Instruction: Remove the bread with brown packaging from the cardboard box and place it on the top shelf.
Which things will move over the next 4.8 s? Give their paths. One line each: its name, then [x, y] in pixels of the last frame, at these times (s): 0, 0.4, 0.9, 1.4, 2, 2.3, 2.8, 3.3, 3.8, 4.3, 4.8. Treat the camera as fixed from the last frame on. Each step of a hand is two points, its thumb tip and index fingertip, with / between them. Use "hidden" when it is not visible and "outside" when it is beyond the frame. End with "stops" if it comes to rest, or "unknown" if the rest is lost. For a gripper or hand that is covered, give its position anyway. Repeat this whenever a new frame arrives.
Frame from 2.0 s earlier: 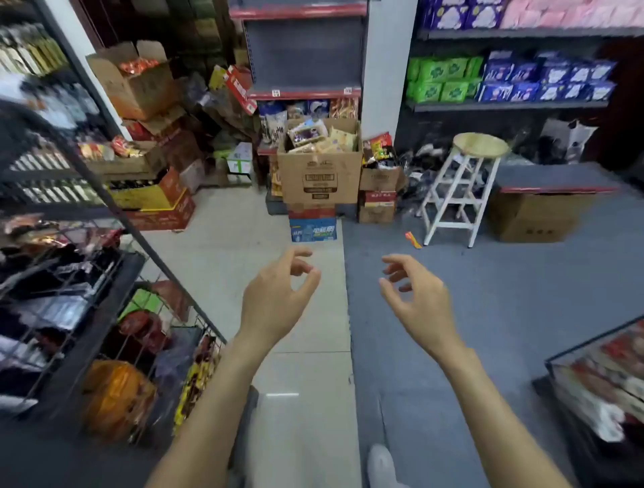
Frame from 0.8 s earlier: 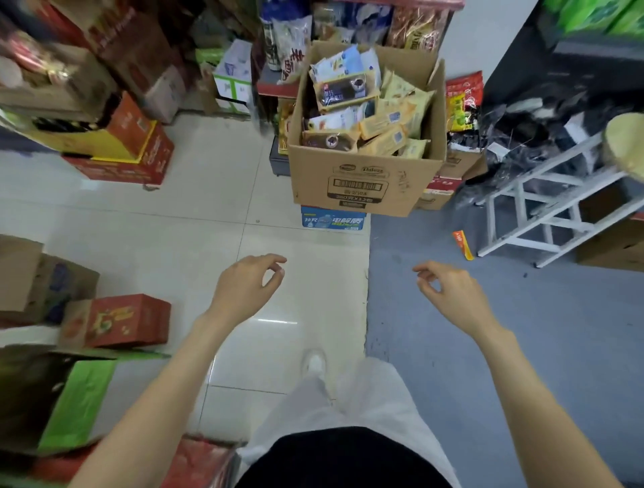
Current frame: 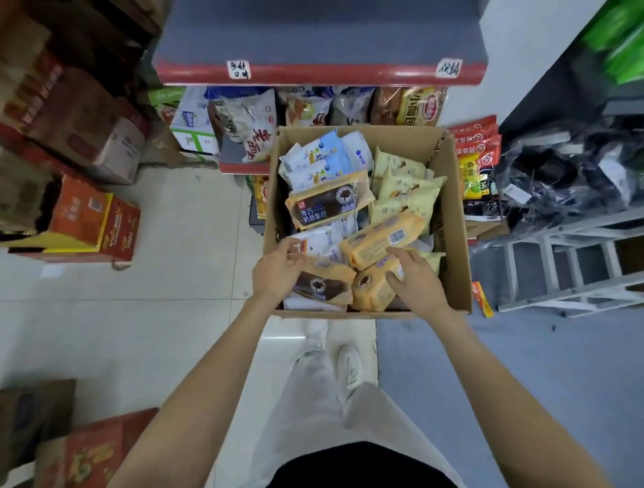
brown bread pack: [328, 201] [337, 194] [343, 201] [327, 207] [293, 173] [308, 134] outside hidden outside outside outside
brown bread pack: [382, 238] [380, 237] [379, 249] [386, 244] [413, 202] [423, 155] outside hidden hidden outside outside
left hand: [303, 252]/[298, 240] [320, 201]/[315, 180] [333, 213]/[329, 182] [327, 213]/[312, 192] [295, 169]/[288, 170] [312, 127]/[296, 126] outside unknown
right hand: [388, 272]/[387, 249] [356, 232]/[362, 204] [383, 254]/[370, 220] [374, 259]/[365, 221] [408, 185]/[417, 179] [427, 131]/[427, 125] outside unknown

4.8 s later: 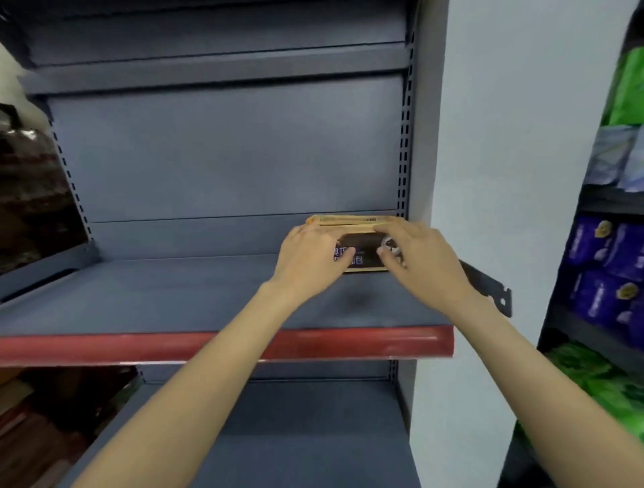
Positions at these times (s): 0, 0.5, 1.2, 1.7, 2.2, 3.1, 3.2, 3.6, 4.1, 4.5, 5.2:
brown bread pack: [362, 248] [362, 268] [362, 268] [362, 268] [362, 268] [362, 268] [362, 268] hidden hidden hidden hidden
brown bread pack: outside outside outside outside outside outside [105, 456] [176, 286] [314, 257] [370, 274] hidden
brown bread pack: outside outside outside outside outside outside hidden [329, 285] [232, 332] stops
left hand: [355, 243]/[352, 225] outside outside outside outside outside/[121, 420] [123, 473]/[115, 367] [193, 298]/[162, 222] [320, 268]/[327, 205] [371, 274]/[379, 227] outside
right hand: [380, 245]/[376, 229] outside outside outside outside outside/[334, 433] [320, 448]/[342, 366] [339, 258]/[334, 219] [406, 215]/[394, 202] [418, 276]/[416, 241] outside

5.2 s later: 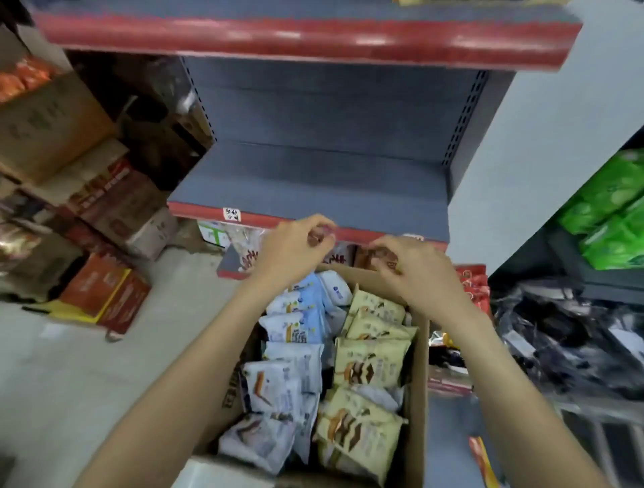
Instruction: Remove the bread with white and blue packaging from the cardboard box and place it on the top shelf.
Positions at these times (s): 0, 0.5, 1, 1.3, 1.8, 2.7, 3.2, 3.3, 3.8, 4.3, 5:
white blueberry toast pack: [272, 385] [272, 385] [281, 387] [282, 389] [273, 402] [241, 311] [132, 125] [112, 72] outside outside outside
white blueberry toast pack: [296, 359] [296, 359] [296, 357] [293, 360] [296, 371] [346, 314] [350, 167] [347, 112] outside outside outside
left hand: [332, 231]/[336, 224] [261, 372]/[267, 354] [271, 380]/[273, 352] [267, 379]/[270, 360] [261, 394]/[271, 371] [225, 308]/[218, 293] [96, 112]/[70, 81] [64, 53]/[46, 23] outside outside outside
right hand: [374, 254]/[370, 241] [358, 363]/[353, 342] [320, 368]/[312, 348] [301, 360]/[306, 335] [298, 363]/[301, 344] [348, 280]/[349, 280] [342, 40]/[353, 62] outside outside outside outside

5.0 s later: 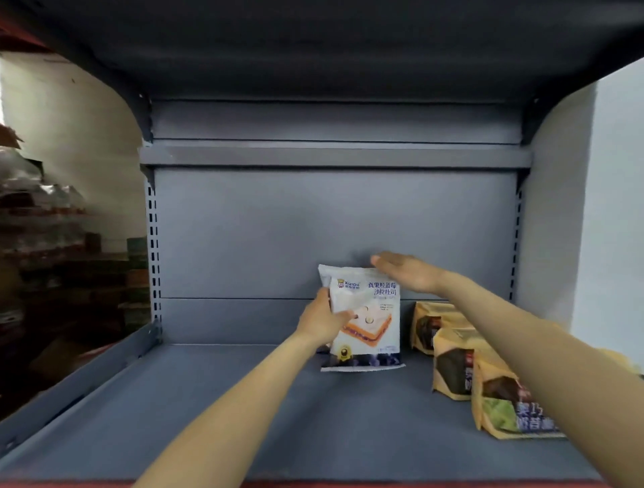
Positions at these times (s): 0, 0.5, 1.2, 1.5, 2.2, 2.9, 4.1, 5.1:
white blueberry toast pack: [363, 322] [374, 326] [390, 371] stops
light blue and white toast pack: outside outside outside outside outside outside hidden [559, 390]
left hand: [350, 310]/[337, 293] [337, 280]/[325, 280] outside unknown
right hand: [370, 258]/[370, 258] [385, 293]/[379, 267] outside unknown

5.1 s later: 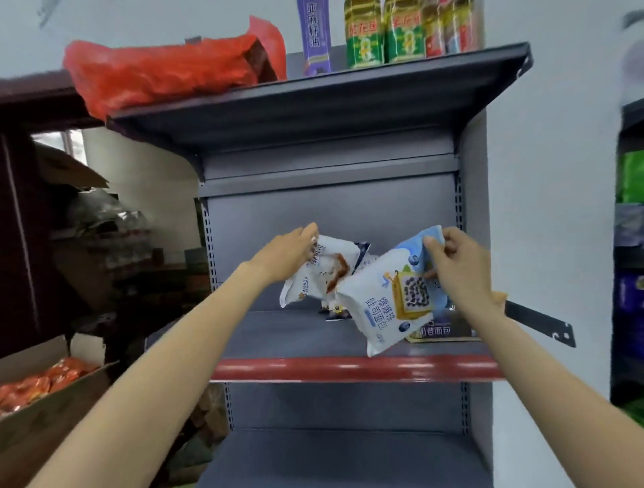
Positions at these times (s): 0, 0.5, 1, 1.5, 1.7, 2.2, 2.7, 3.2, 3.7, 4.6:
white blueberry toast pack: [320, 269] [327, 268] [292, 263] [292, 263] [292, 263] [292, 263] hidden hidden hidden hidden
light blue and white toast pack: [394, 292] [393, 267] [348, 273] [349, 300] [349, 299] [345, 301] [347, 346] hidden hidden hidden
left hand: [308, 248]/[307, 243] [330, 252]/[344, 235] [299, 241]/[311, 242] [340, 306]/[331, 269] [344, 296]/[335, 264] [327, 293]/[323, 281] outside outside outside outside
right hand: [425, 236]/[427, 249] [429, 225]/[426, 234] [363, 226]/[369, 236] [343, 288]/[338, 255] [347, 320]/[346, 281] [339, 322]/[350, 283] outside outside outside outside

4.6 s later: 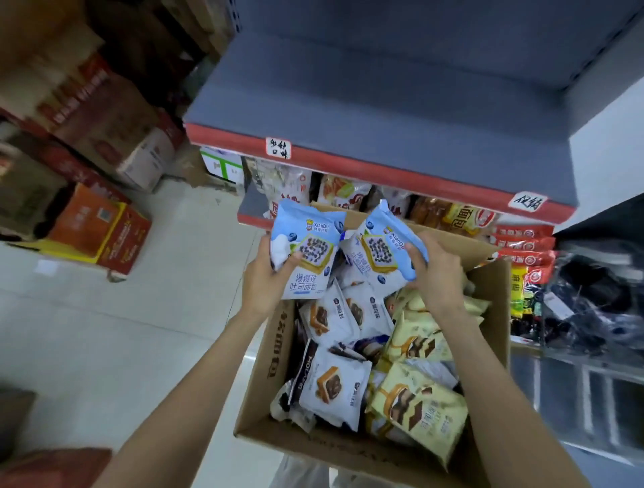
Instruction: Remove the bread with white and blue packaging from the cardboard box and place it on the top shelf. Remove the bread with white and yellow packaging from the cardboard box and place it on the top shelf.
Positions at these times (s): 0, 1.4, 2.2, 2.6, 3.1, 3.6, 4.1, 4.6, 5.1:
white chocolate toast pack: [327, 319] [327, 319] [327, 319] [327, 319] [327, 319] [332, 316] [338, 330] [307, 291] [250, 223]
white chocolate toast pack: [366, 311] [366, 311] [366, 311] [366, 311] [366, 311] [362, 305] [354, 299] [425, 274] [455, 239]
left hand: [302, 250]/[283, 239] outside unknown

